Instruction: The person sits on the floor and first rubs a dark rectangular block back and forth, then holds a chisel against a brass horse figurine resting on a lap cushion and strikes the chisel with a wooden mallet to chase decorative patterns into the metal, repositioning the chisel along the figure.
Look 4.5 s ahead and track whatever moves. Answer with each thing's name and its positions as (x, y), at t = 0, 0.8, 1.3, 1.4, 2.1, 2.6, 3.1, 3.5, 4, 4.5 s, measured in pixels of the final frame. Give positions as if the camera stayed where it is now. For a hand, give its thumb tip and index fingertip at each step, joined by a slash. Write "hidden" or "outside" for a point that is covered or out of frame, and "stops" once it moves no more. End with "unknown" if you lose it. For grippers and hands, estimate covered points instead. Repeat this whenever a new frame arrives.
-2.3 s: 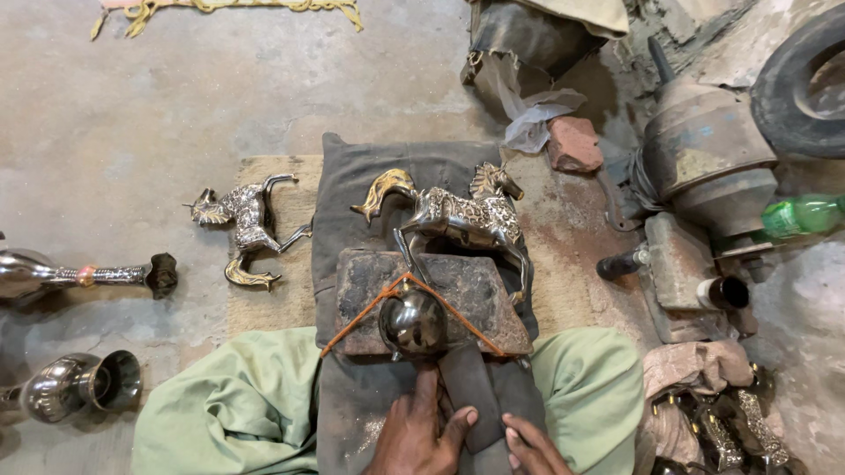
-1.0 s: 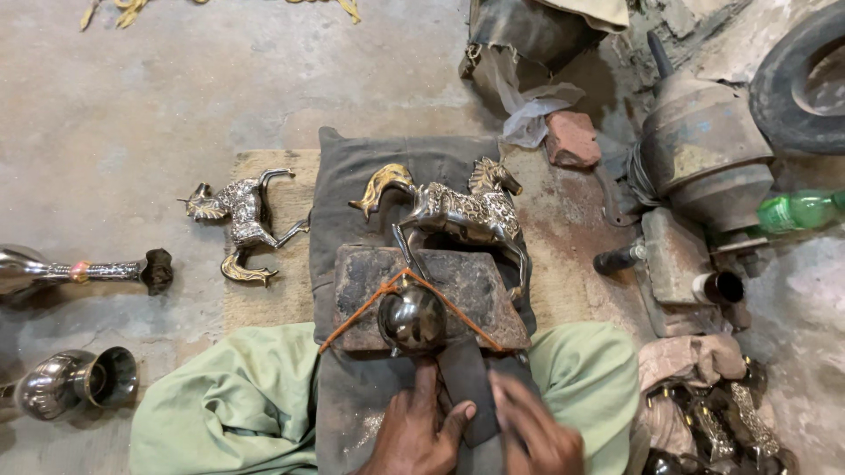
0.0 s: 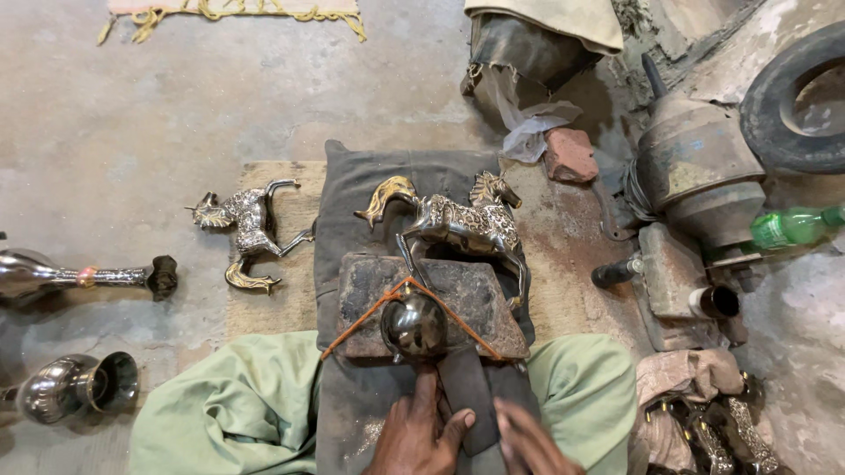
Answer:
small steel chisel: hidden hidden hidden hidden (515, 440) (492, 410) hidden hidden hidden hidden
left hand: (467, 415)/(429, 352) (468, 418)/(440, 380) (467, 418)/(438, 383) (465, 417)/(437, 377) (462, 411)/(434, 378) (463, 410)/(434, 385) (466, 409)/(439, 380) (474, 407)/(444, 378) stops
right hand: (501, 425)/(496, 415) (504, 432)/(495, 416) (505, 428)/(497, 403) (501, 419)/(496, 399) (508, 449)/(515, 418) (504, 446)/(497, 414) (504, 446)/(492, 395) (510, 432)/(498, 385) (529, 434)/(525, 410) (518, 441)/(500, 402)

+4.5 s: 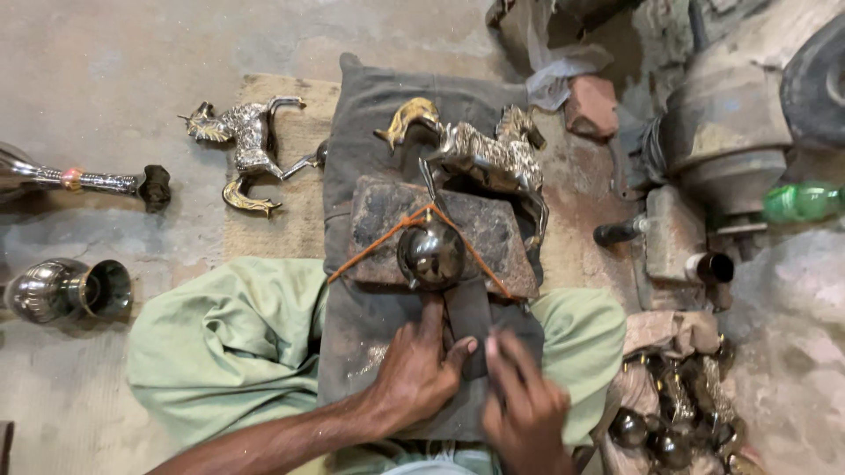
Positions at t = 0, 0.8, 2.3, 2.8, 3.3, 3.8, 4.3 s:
dark rectangular sharpening stone: (469, 325) (468, 327) (452, 319) (452, 314) (458, 318) (465, 323) (465, 321)
small steel chisel: hidden hidden hidden (473, 302) (481, 329) (489, 357) hidden
right hand: (502, 376)/(491, 340) (504, 374)/(498, 340) (488, 360)/(481, 328) (489, 360)/(483, 329) (491, 362)/(485, 330) (496, 374)/(488, 339) (496, 365)/(490, 338)

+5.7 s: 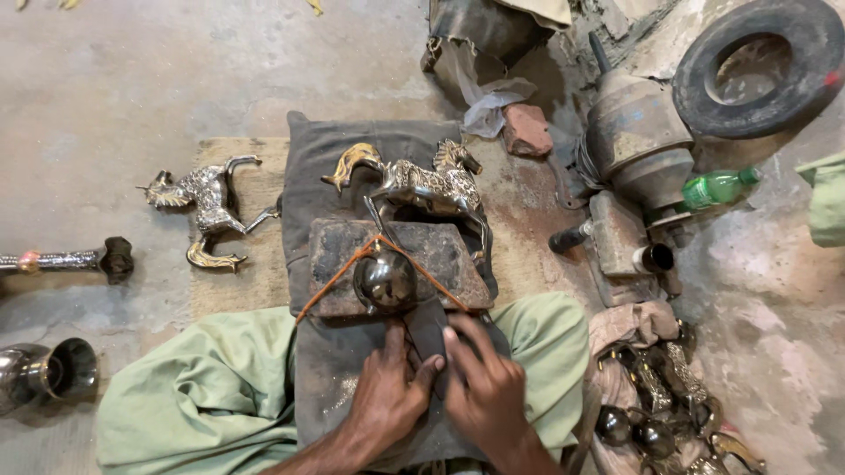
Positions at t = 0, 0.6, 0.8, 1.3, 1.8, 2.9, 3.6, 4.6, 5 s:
dark rectangular sharpening stone: (425, 336) (423, 339) (427, 343) (539, 299) (493, 281) hidden hidden hidden hidden
small steel chisel: hidden (453, 347) (453, 340) (568, 312) (547, 243) (515, 299) (390, 234) (441, 279) (437, 277)
large brass horse figurine with ball base: (426, 187) (426, 187) (426, 187) (426, 187) (426, 187) (427, 283) (438, 269) stops
wooden mallet stick: hidden hidden hidden outside outside outside (506, 451) (549, 304) (568, 295)
left hand: (438, 359)/(408, 336) (385, 351)/(376, 326) (427, 443)/(455, 407) outside (352, 205)/(337, 195) (368, 341)/(352, 317) (390, 280)/(395, 247) (406, 296)/(440, 278) (408, 295)/(444, 273)
right hand: (462, 373)/(454, 344) (415, 377)/(458, 337) (410, 367)/(453, 333) (517, 311)/(545, 303) (519, 213)/(517, 223) (494, 310)/(516, 266) (481, 449)/(486, 400) (558, 356)/(586, 317) (563, 347)/(595, 307)

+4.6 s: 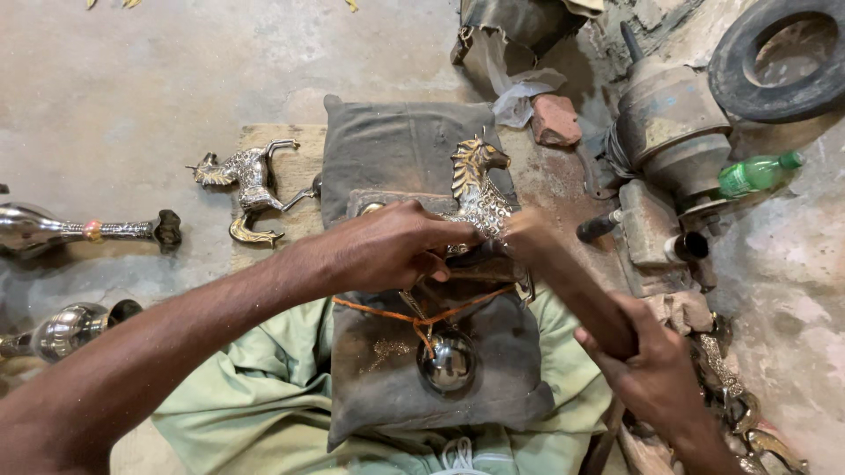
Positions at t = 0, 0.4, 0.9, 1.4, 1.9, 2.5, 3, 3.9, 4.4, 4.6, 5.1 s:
small steel chisel: (469, 251) (465, 249) (465, 248) (456, 241) (449, 237) (444, 224) (440, 222) (429, 222) (427, 212) (427, 209) (428, 205)
wooden mallet stick: (574, 286) (594, 277) (608, 262) (581, 259) (591, 232) (585, 218) (580, 188) (551, 192) (569, 130) (563, 129) (547, 164)
left hand: (435, 267)/(468, 250) (437, 266)/(473, 244) (440, 267)/(473, 240) (431, 259)/(477, 226) (425, 258)/(465, 224) (422, 253)/(457, 212) (433, 248)/(455, 206) (424, 231)/(436, 202) (423, 227)/(437, 192) (425, 225)/(435, 186) (431, 226)/(438, 174)
right hand: (583, 339)/(612, 302) (589, 329)/(622, 290) (603, 327)/(621, 275) (624, 315)/(641, 250) (625, 308)/(629, 244) (640, 275)/(638, 201) (632, 255)/(624, 176) (636, 220)/(612, 159) (632, 208)/(612, 150) (633, 208)/(604, 141) (630, 199)/(609, 132)

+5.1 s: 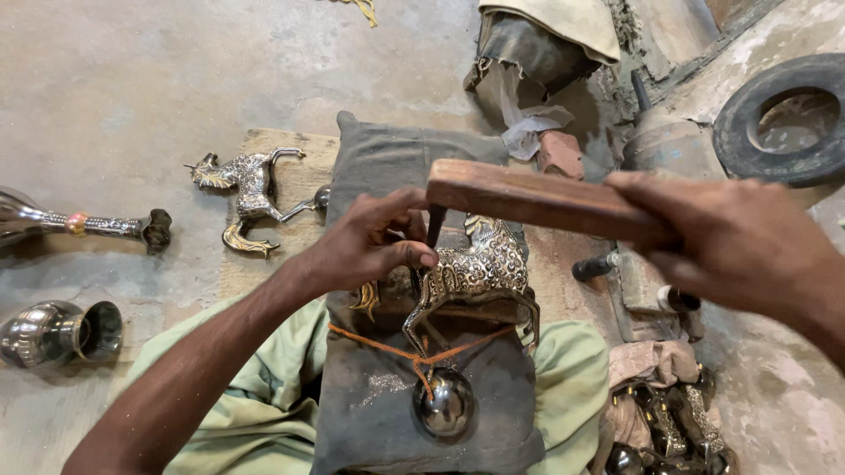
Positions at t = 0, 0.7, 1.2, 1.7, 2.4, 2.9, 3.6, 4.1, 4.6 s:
small steel chisel: (433, 234) (442, 217) (450, 217) (457, 218) (460, 216) (439, 167) (437, 237) (425, 247) (417, 239)
wooden mallet stick: (557, 206) (574, 175) (595, 151) (609, 124) (614, 118) (609, 133) (546, 243) (504, 232) (517, 205)
left hand: (434, 255)/(446, 204) (441, 248)/(455, 197) (446, 250)/(465, 199) (451, 249)/(478, 191) (453, 240)/(477, 201) (439, 198)/(452, 156) (424, 261)/(449, 214) (400, 251)/(444, 214) (386, 260)/(429, 218)
right hand: (634, 249)/(619, 180) (624, 224)/(618, 169) (640, 217)/(637, 165) (648, 215)/(626, 165) (628, 226)/(627, 175) (637, 222)/(638, 168) (546, 310)/(570, 261) (554, 265)/(566, 220) (550, 257)/(565, 213)

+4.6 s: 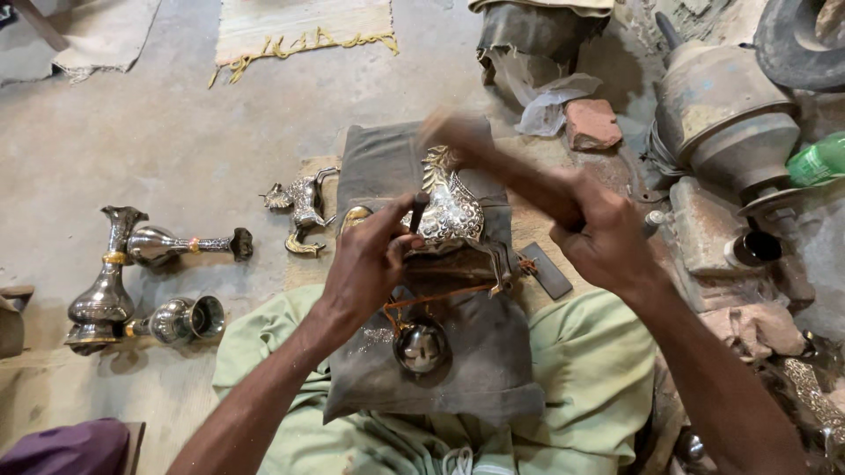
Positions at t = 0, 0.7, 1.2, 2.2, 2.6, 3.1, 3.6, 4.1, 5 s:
wooden mallet stick: (508, 173) (546, 144) (521, 170) (507, 197) (540, 137) (520, 151) (522, 146) (521, 154) (520, 173)
left hand: (393, 239)/(418, 195) (398, 239)/(412, 197) (398, 241)/(411, 202) (391, 237)/(411, 199) (388, 238)/(407, 203) (405, 237)/(410, 205) (408, 241)/(411, 203) (404, 242)/(410, 203) (413, 248)/(417, 206)
right hand: (555, 219)/(557, 171) (556, 215)/(564, 163) (568, 208)/(555, 175) (563, 215)/(554, 174) (558, 207)/(562, 162) (564, 208)/(555, 177) (561, 209)/(555, 164) (563, 206)/(556, 166) (571, 207)/(565, 159)

